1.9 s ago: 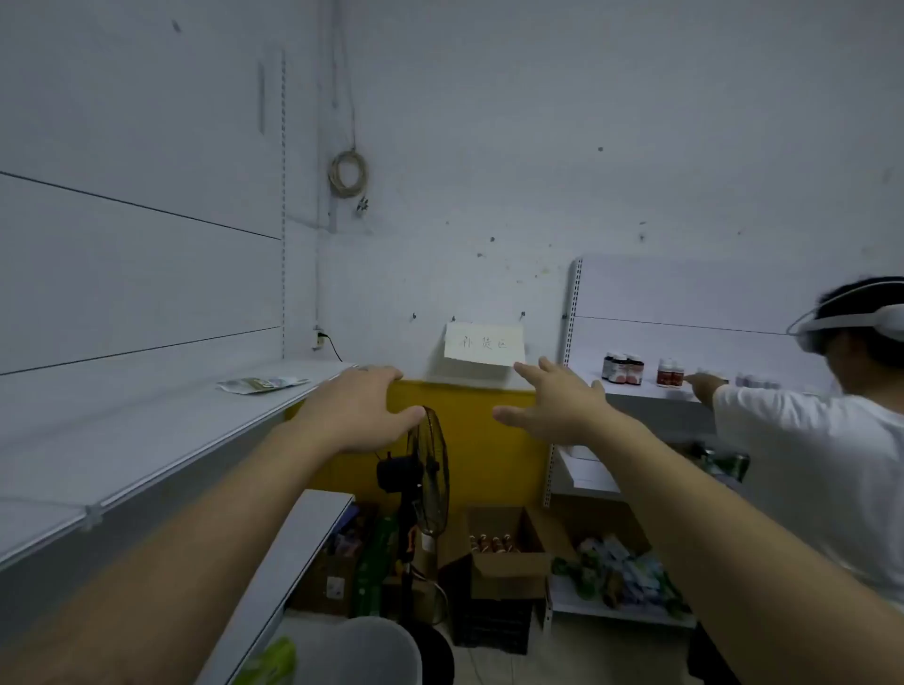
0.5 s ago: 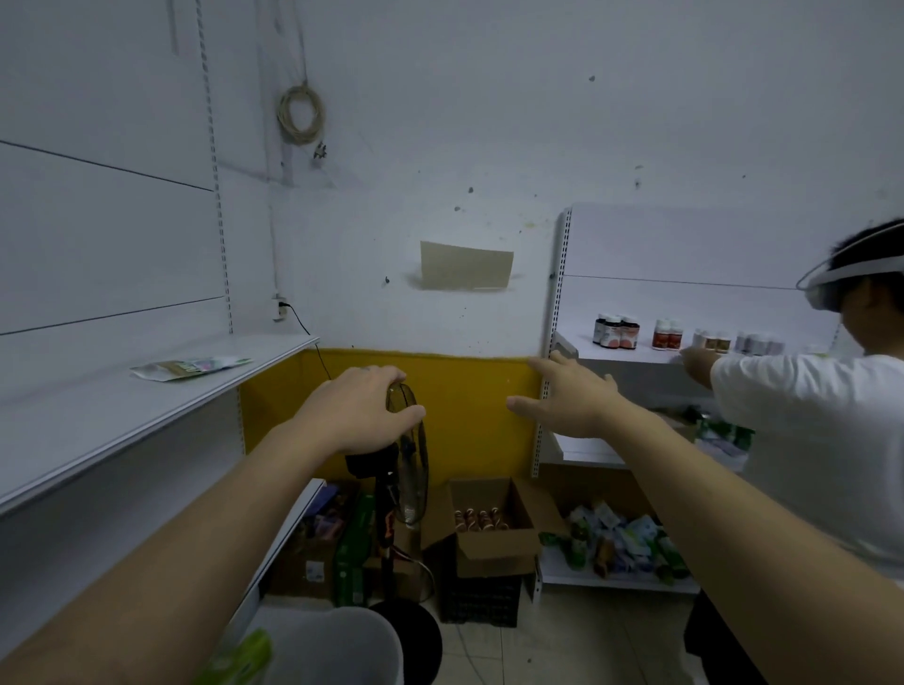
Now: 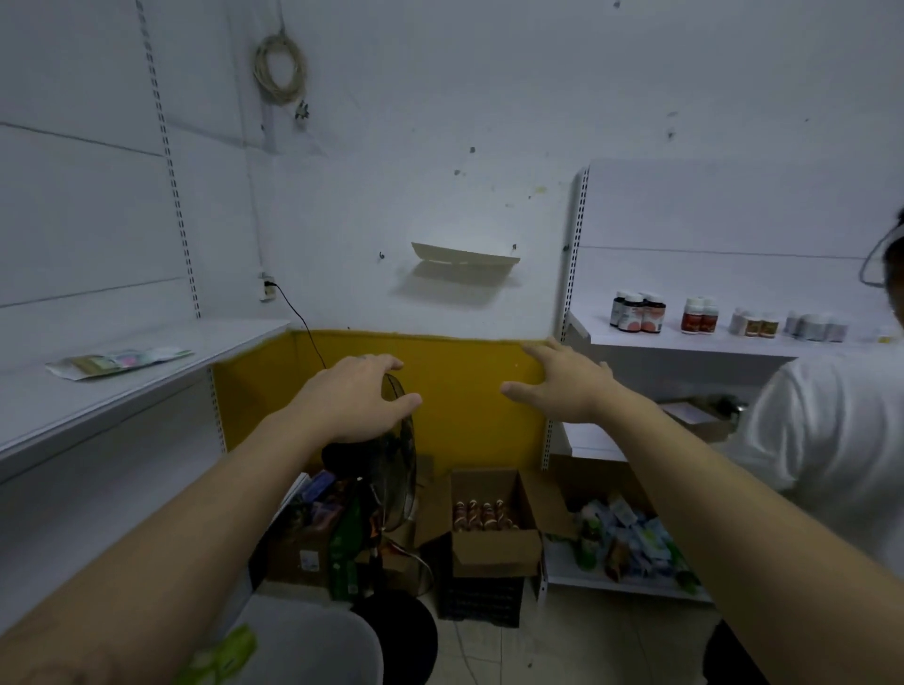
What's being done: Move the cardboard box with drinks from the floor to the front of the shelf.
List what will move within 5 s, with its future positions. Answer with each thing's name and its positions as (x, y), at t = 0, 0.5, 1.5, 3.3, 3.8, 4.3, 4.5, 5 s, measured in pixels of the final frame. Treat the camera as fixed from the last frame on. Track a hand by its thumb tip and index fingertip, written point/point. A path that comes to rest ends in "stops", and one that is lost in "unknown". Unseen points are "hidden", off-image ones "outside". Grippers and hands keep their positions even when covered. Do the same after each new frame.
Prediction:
open cardboard box: (492, 525) (492, 525) (492, 525) (492, 525) (489, 508) (487, 489) (489, 482) (491, 482)
left hand: (424, 392)/(404, 354) (433, 369)/(420, 348) (476, 379)/(464, 371) unknown
right hand: (500, 382)/(521, 337) (488, 364)/(508, 337) (517, 380)/(528, 370) unknown

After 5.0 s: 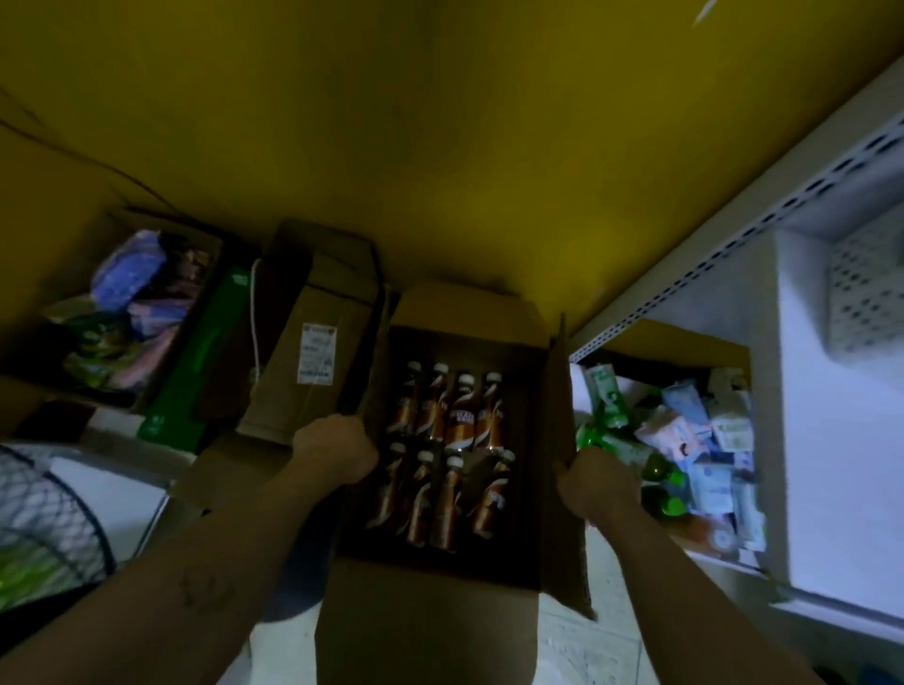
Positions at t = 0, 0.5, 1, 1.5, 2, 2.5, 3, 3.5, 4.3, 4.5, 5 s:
open cardboard box: (455, 463) (458, 425) (398, 447) hidden hidden hidden hidden hidden hidden hidden hidden
left hand: (373, 440)/(356, 456) (318, 348)/(300, 375) outside unknown
right hand: (561, 461)/(576, 483) (624, 339)/(653, 355) outside unknown

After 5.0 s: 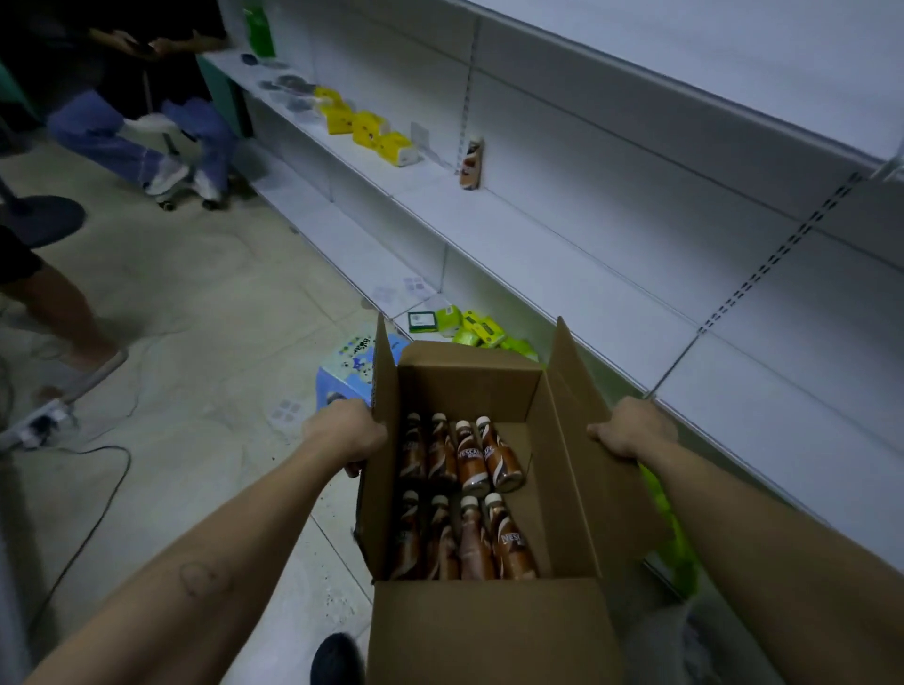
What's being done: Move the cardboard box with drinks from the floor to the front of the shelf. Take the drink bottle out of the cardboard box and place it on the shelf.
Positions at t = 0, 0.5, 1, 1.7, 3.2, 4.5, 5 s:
open cardboard box: (477, 497) (482, 447) (487, 437) (431, 468) (452, 530) (442, 524) (442, 524)
brown Nescafe bottle: (408, 537) (408, 537) (408, 537) (408, 537) (408, 537) (408, 537) (454, 507)
brown Nescafe bottle: (510, 538) (510, 538) (510, 538) (510, 538) (510, 538) (510, 538) (413, 533)
left hand: (380, 423)/(366, 441) (421, 367)/(398, 378) (457, 366)/(438, 363) (484, 390)/(467, 373) (502, 482)/(494, 469) (440, 464)/(445, 455) (446, 506)/(453, 513)
right hand: (586, 425)/(615, 433) (586, 430)/(600, 455) (564, 473)/(562, 495) (458, 581)/(433, 595) (394, 574)/(377, 567) (422, 476)/(417, 492) (422, 519)/(417, 535)

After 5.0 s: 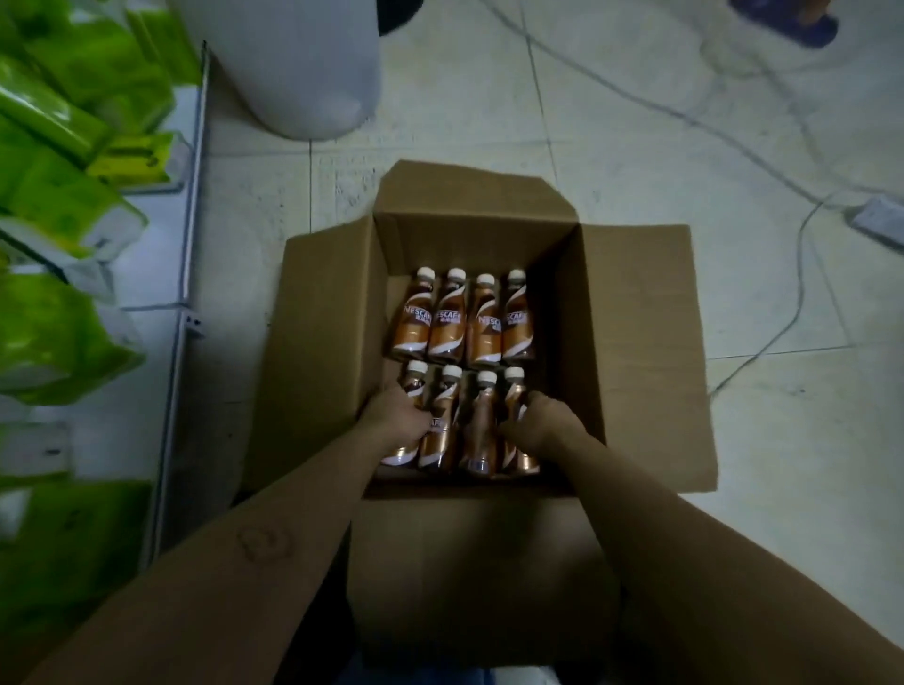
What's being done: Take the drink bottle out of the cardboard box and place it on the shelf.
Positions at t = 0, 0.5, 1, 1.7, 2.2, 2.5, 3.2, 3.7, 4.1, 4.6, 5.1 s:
brown Nescafe bottle: (405, 417) (407, 412) (418, 352) hidden hidden hidden hidden hidden hidden hidden hidden
brown Nescafe bottle: (518, 421) (518, 417) (542, 335) hidden hidden hidden hidden hidden hidden hidden hidden
left hand: (433, 417)/(423, 399) (425, 424)/(388, 390) (452, 385)/(405, 343) unknown
right hand: (497, 425)/(514, 410) (497, 436)/(527, 414) (506, 388)/(555, 356) unknown

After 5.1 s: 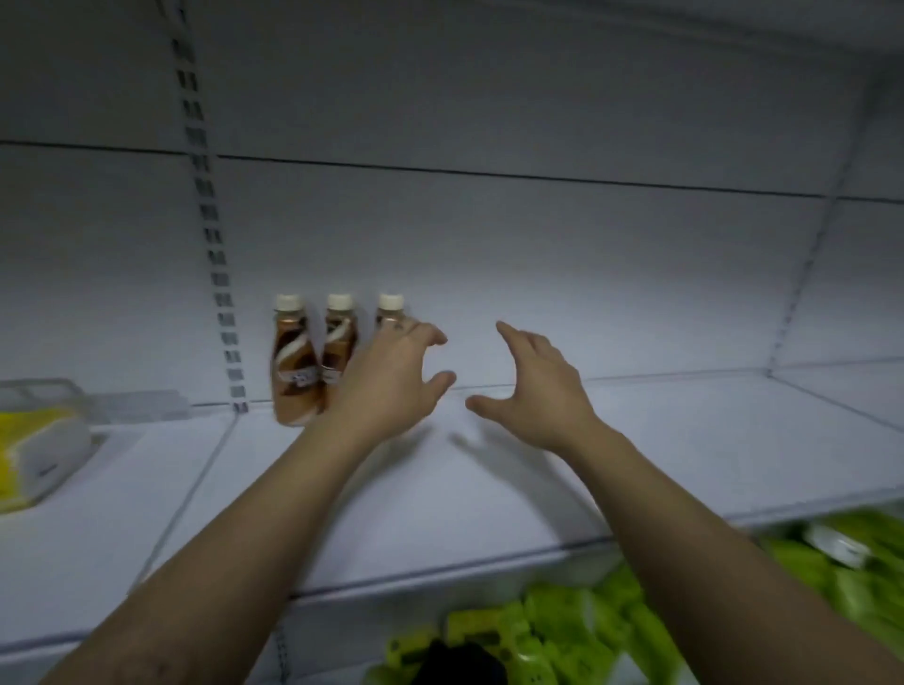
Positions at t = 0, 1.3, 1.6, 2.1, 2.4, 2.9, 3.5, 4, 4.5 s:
left hand: (454, 370)/(444, 336) outside outside outside outside outside outside outside outside
right hand: (466, 395)/(504, 318) outside outside outside outside outside outside outside outside

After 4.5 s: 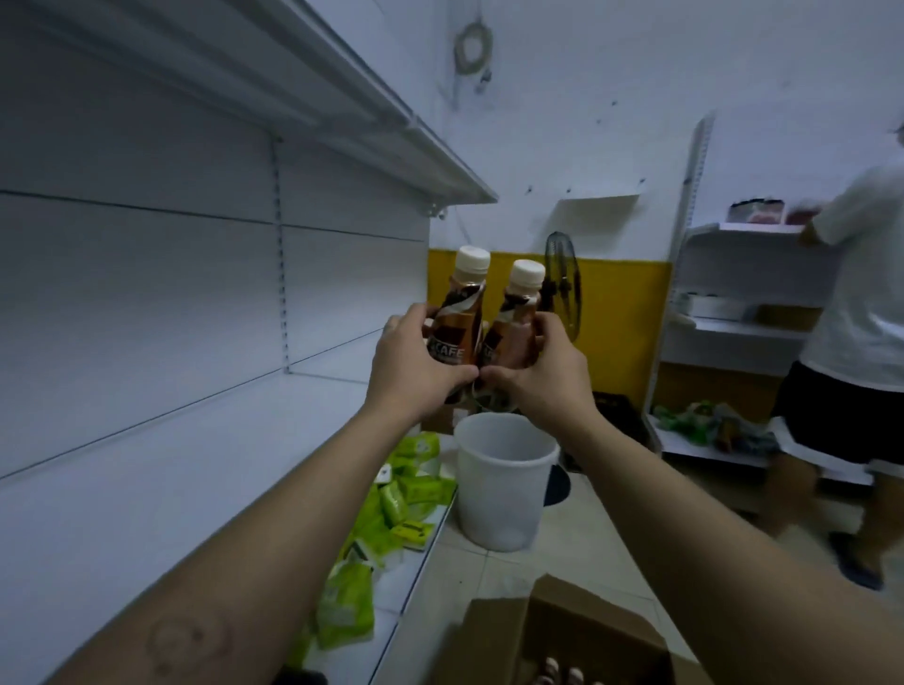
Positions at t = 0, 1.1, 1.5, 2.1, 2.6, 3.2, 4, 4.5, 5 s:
brown Nescafe bottle: (458, 322) outside outside outside outside outside hidden hidden hidden
brown Nescafe bottle: (510, 335) outside outside outside outside outside hidden hidden hidden
left hand: (484, 366)/(443, 312) outside outside outside outside outside (493, 529)/(472, 485) (550, 639)/(534, 584) (557, 680)/(546, 635)
right hand: (476, 369)/(515, 319) outside outside outside outside outside (513, 539)/(536, 478) (577, 661)/(607, 613) outside/(626, 669)

